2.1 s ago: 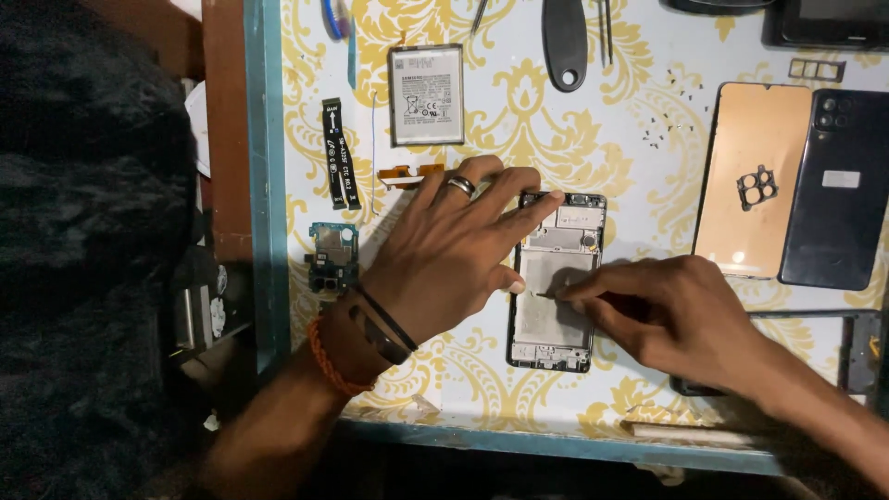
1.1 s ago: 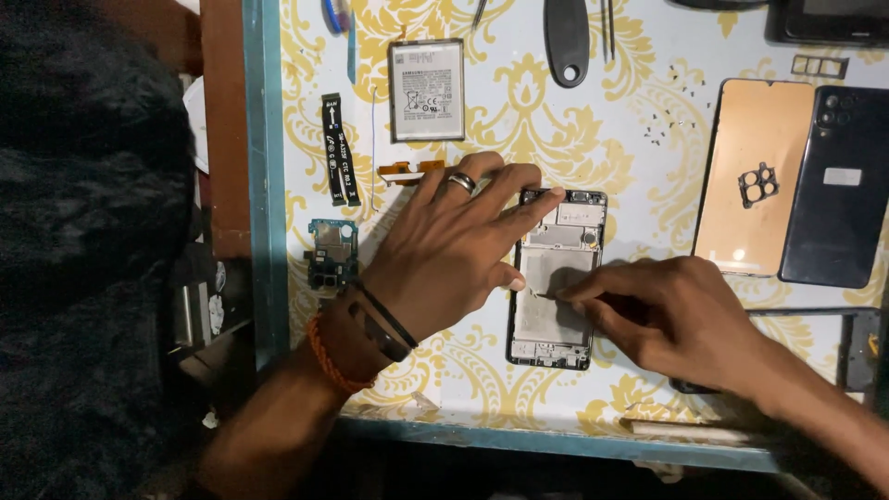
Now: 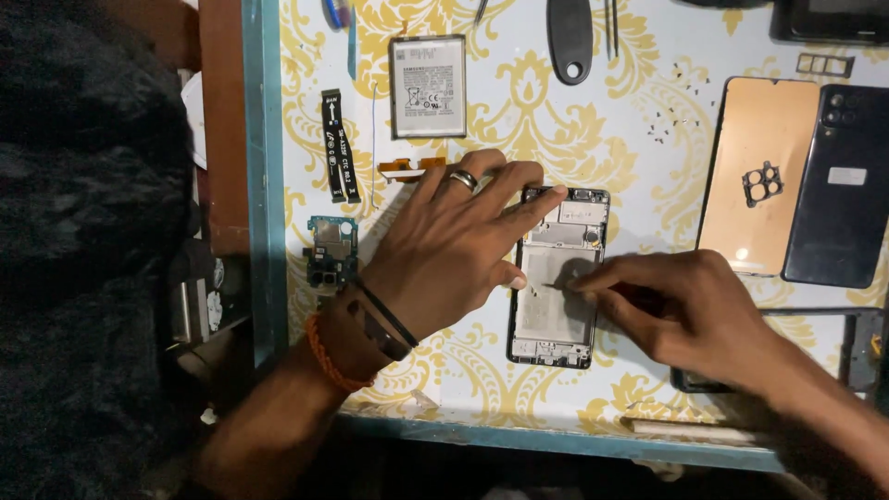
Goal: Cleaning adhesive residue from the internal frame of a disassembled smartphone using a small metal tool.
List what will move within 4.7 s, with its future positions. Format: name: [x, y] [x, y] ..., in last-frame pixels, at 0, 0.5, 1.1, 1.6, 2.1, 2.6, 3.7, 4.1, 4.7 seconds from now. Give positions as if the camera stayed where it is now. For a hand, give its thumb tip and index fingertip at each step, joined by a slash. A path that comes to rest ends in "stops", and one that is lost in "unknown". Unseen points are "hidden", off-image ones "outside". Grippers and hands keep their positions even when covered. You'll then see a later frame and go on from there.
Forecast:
small red-handled screwdriver: [561, 286] [553, 296] [549, 293] [546, 294] [554, 290] [552, 303] [554, 293] [556, 302] [560, 306]

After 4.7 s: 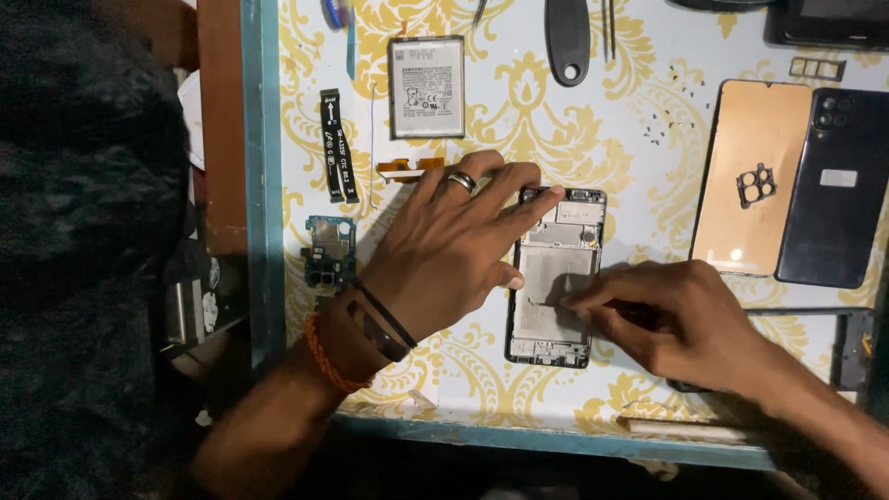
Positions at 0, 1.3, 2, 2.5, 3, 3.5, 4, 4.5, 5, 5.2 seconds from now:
small red-handled screwdriver: [558, 306] [546, 306] [553, 311] [552, 311] [556, 305] [546, 312] [552, 314] [545, 314] [549, 316] [548, 323]
right hand: [595, 310]/[571, 307] [585, 316]/[561, 311] [589, 310]/[567, 307] [591, 317]/[568, 313] [592, 315]/[568, 312] [580, 322]/[560, 316] [582, 316]/[561, 311] [583, 322]/[557, 311] [588, 325]/[561, 319] [585, 330]/[560, 325]

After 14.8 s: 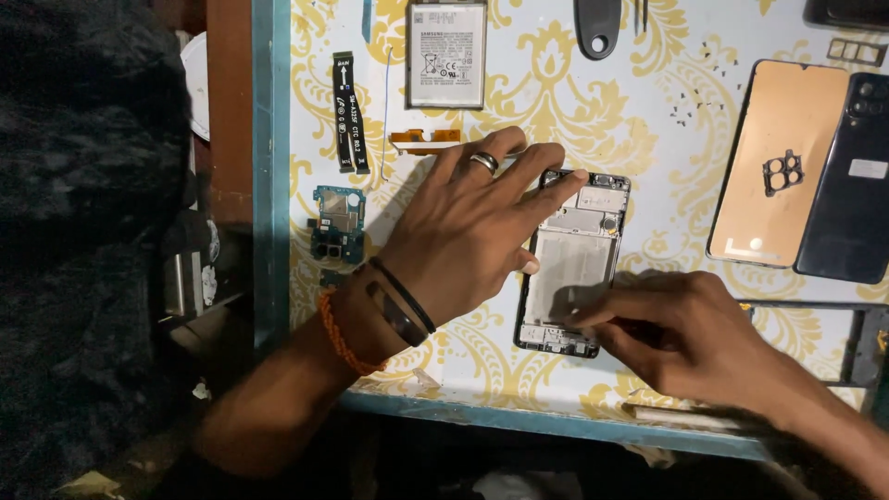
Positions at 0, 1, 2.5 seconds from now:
small red-handled screwdriver: [563, 324] [571, 302] [702, 256]
left hand: [524, 264]/[575, 180] [525, 262]/[574, 182] [568, 185]/[587, 186]
right hand: [596, 325]/[575, 328] [601, 313]/[583, 310] [683, 252]/[673, 237]

